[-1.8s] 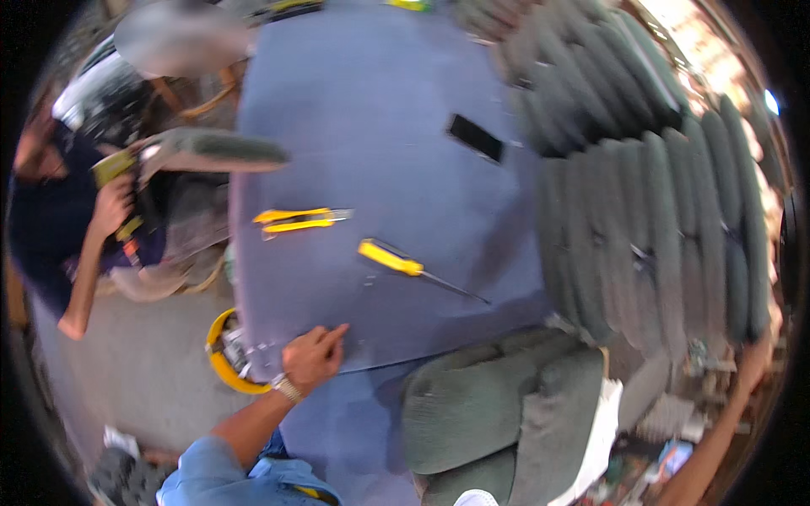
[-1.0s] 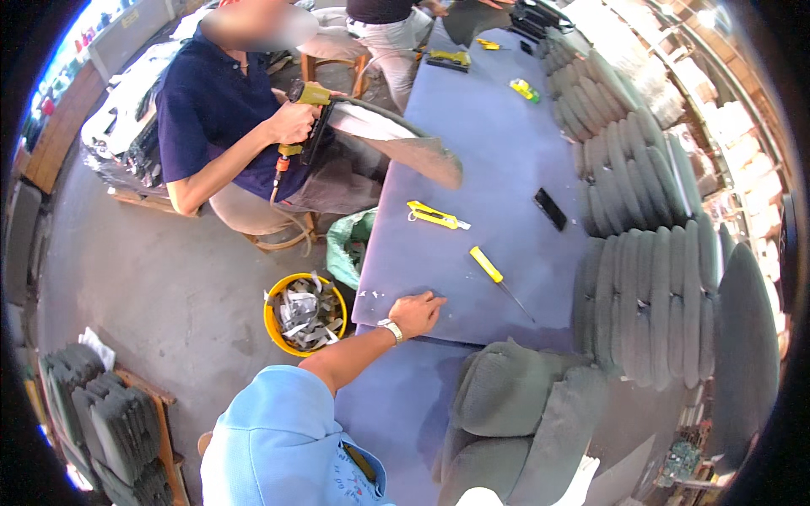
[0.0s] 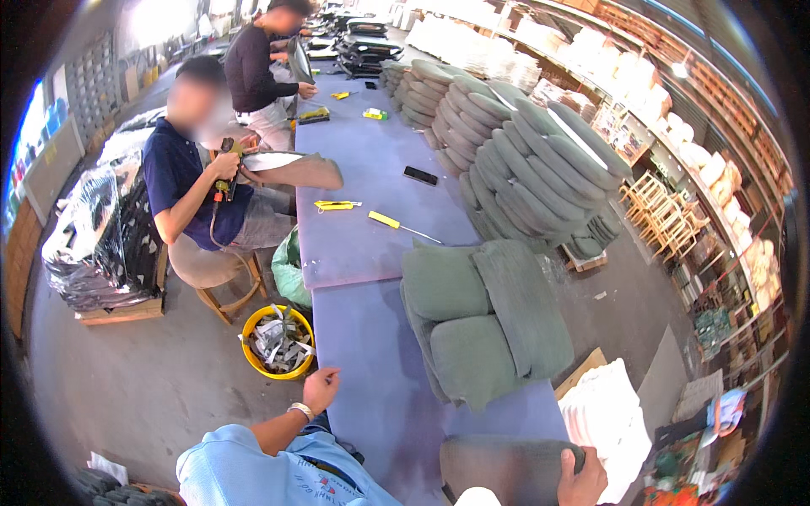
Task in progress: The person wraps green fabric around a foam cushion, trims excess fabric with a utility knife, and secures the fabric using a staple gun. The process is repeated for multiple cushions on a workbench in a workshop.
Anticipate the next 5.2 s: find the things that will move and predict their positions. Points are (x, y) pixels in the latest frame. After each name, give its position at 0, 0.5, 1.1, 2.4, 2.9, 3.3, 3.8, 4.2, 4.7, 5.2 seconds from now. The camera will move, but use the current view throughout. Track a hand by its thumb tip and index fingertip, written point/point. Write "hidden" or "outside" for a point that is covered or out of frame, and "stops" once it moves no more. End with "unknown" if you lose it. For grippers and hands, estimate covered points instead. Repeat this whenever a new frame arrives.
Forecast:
green fabric-covered foam cushion: (509, 469) (502, 498) outside outside outside outside outside outside outside outside
left hand: (339, 375)/(342, 370) (510, 493)/(525, 458) (445, 502)/(457, 476) outside/(424, 482) outside outside/(456, 493) (529, 491)/(518, 491) (539, 439)/(526, 448) (551, 476)/(536, 473) outside/(494, 490)
right hand: (568, 452)/(577, 451) (574, 472)/(567, 478) outside outside outside outside/(510, 501) outside outside outside outside

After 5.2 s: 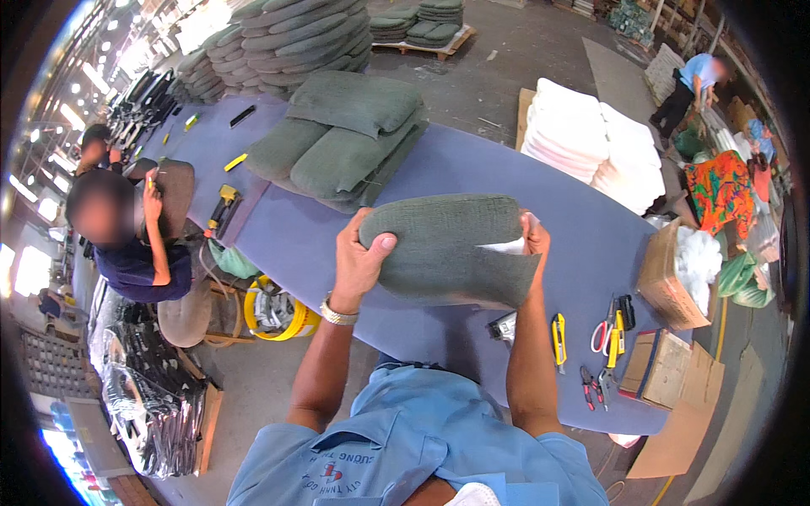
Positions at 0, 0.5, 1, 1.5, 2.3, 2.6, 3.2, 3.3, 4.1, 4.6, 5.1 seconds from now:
green fabric-covered foam cushion: (449, 249) (377, 300) (367, 327) (455, 304) (391, 304) (408, 308) (443, 304) (443, 299) (457, 301) (472, 304) (471, 314)
left hand: (398, 235)/(388, 222) (314, 321)/(296, 276) (232, 363)/(270, 369) (414, 321)/(429, 294) (381, 311)/(365, 278) (383, 296)/(393, 295) (447, 258)/(445, 263) (451, 252)/(448, 256) (485, 232)/(483, 235) (493, 243)/(493, 248) (502, 241)/(499, 241)
right hand: (516, 213)/(514, 236) (420, 258)/(429, 259) (470, 245)/(441, 257) (515, 195)/(456, 218) (357, 222)/(387, 232) (415, 193)/(428, 219) (490, 208)/(474, 237) (487, 206)/(473, 235) (503, 217)/(488, 232) (502, 265)/(519, 248) (517, 242)/(520, 243)

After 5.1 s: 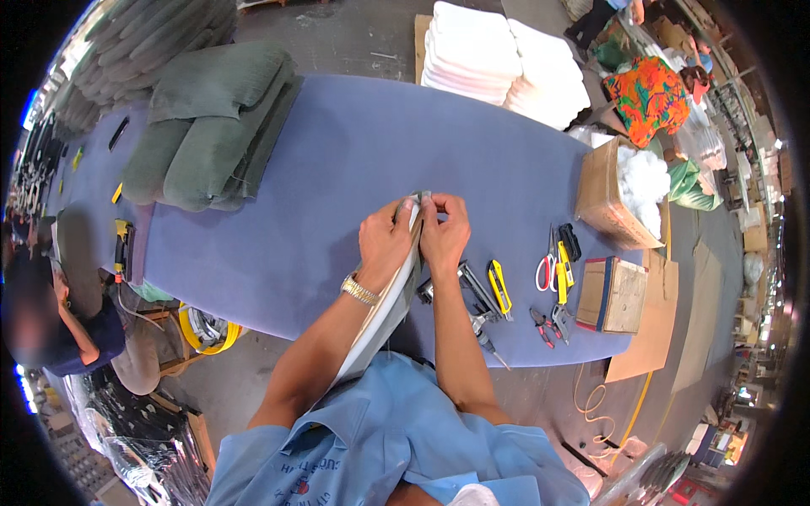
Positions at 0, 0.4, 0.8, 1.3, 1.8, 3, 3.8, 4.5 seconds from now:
green fabric-covered foam cushion: (390, 293) (333, 243) (327, 294) (310, 292) (306, 306) (285, 286) (341, 254) (355, 331)
left hand: (406, 202)/(404, 201) (392, 216)/(392, 181) (329, 267)/(313, 199) (298, 286)/(287, 234) (310, 290)/(299, 255) (286, 294)/(259, 256) (274, 277)/(253, 221) (319, 259)/(306, 247)
right hand: (426, 199)/(429, 198) (400, 153)/(398, 160) (372, 218)/(368, 216) (310, 283)/(332, 254) (308, 273)/(331, 277) (281, 224)/(303, 250) (376, 151)/(383, 193) (350, 256)/(348, 274)

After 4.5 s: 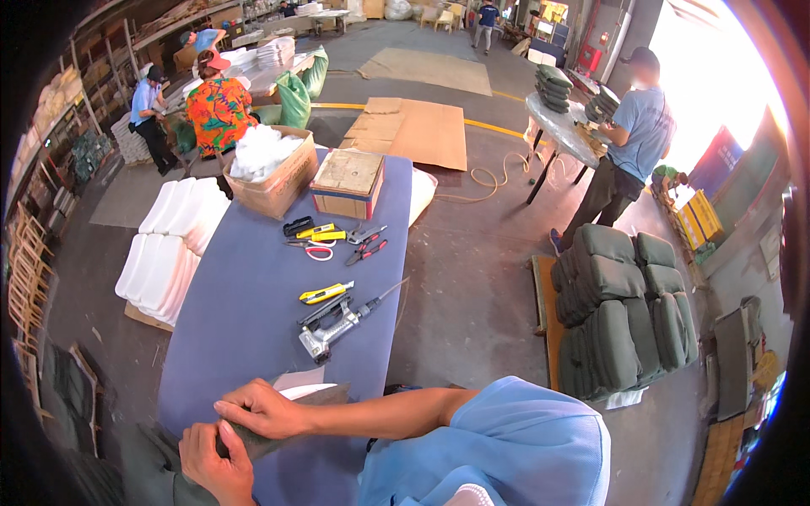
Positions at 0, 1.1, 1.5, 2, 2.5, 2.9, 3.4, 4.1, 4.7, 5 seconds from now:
green fabric-covered foam cushion: (281, 417) (261, 444) (273, 444) (289, 441) (290, 414) (278, 406) (268, 431) (236, 413) stops
left hand: (218, 424)/(217, 432) (289, 462)/(223, 433) (246, 460)/(253, 444) (230, 429)/(240, 420) (233, 392)/(239, 393) (224, 372)/(218, 364) (190, 384)/(197, 379) (203, 397)/(208, 390) (195, 354)/(216, 353) (203, 350)/(218, 367)
right hand: (218, 406)/(243, 413) (217, 432)/(225, 415) (217, 447)/(216, 424) (223, 371)/(223, 366) (225, 354)/(220, 346) (224, 354)/(214, 349) (192, 370)/(195, 373) (208, 377)/(211, 382) (213, 358)/(219, 365) (202, 358)/(207, 364)

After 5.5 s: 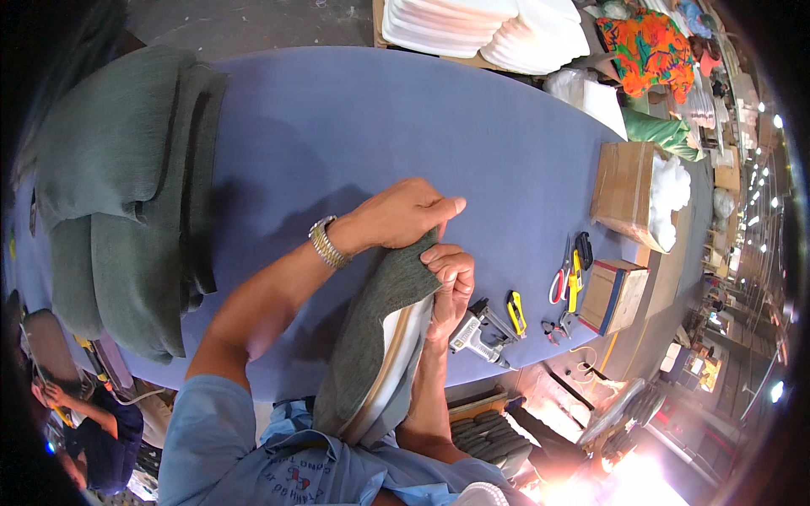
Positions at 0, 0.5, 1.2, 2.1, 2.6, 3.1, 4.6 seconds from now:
green fabric-covered foam cushion: (380, 342) (392, 343) (398, 334) (409, 331) (411, 331) (409, 339) (402, 374)
silver pneumatic staple gun: (480, 335) (480, 335) (500, 340) (515, 325) (519, 318) (514, 314) (445, 297)
left hand: (457, 203)/(427, 231) (447, 249)/(461, 219) (447, 271)/(463, 211) (451, 289)/(475, 216) (459, 293)/(481, 218) (490, 221)/(460, 242) (462, 132)/(407, 213)
right hand: (448, 268)/(432, 267) (465, 287)/(448, 285) (467, 351)/(479, 316) (506, 354)/(507, 274) (507, 345)/(501, 264) (500, 337)/(498, 261) (430, 308)/(455, 269)

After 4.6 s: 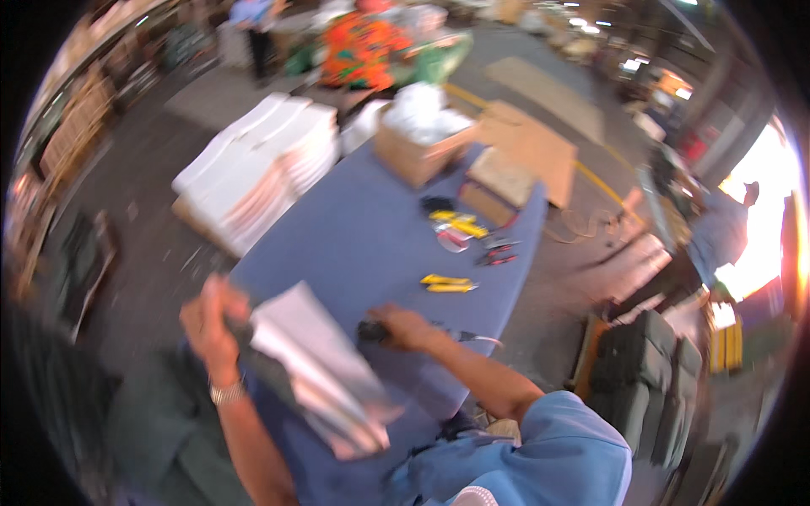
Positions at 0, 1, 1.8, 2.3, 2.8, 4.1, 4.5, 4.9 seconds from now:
green fabric-covered foam cushion: (314, 369) (315, 445) (287, 471) (297, 403) (299, 445) (333, 464) (324, 407) (339, 408)
left hand: (208, 286)/(237, 313) (347, 451)/(255, 431) (231, 485)/(255, 452) (211, 376)/(215, 391) (242, 466)/(252, 453) (369, 489)/(327, 496) (358, 454)/(325, 455) (368, 467)/(358, 459)
right hand: (380, 346)/(366, 315) (191, 382)/(200, 367) outside outside (308, 444)/(314, 426) (336, 480)/(357, 472) (347, 458)/(352, 451) (371, 460)/(375, 456)

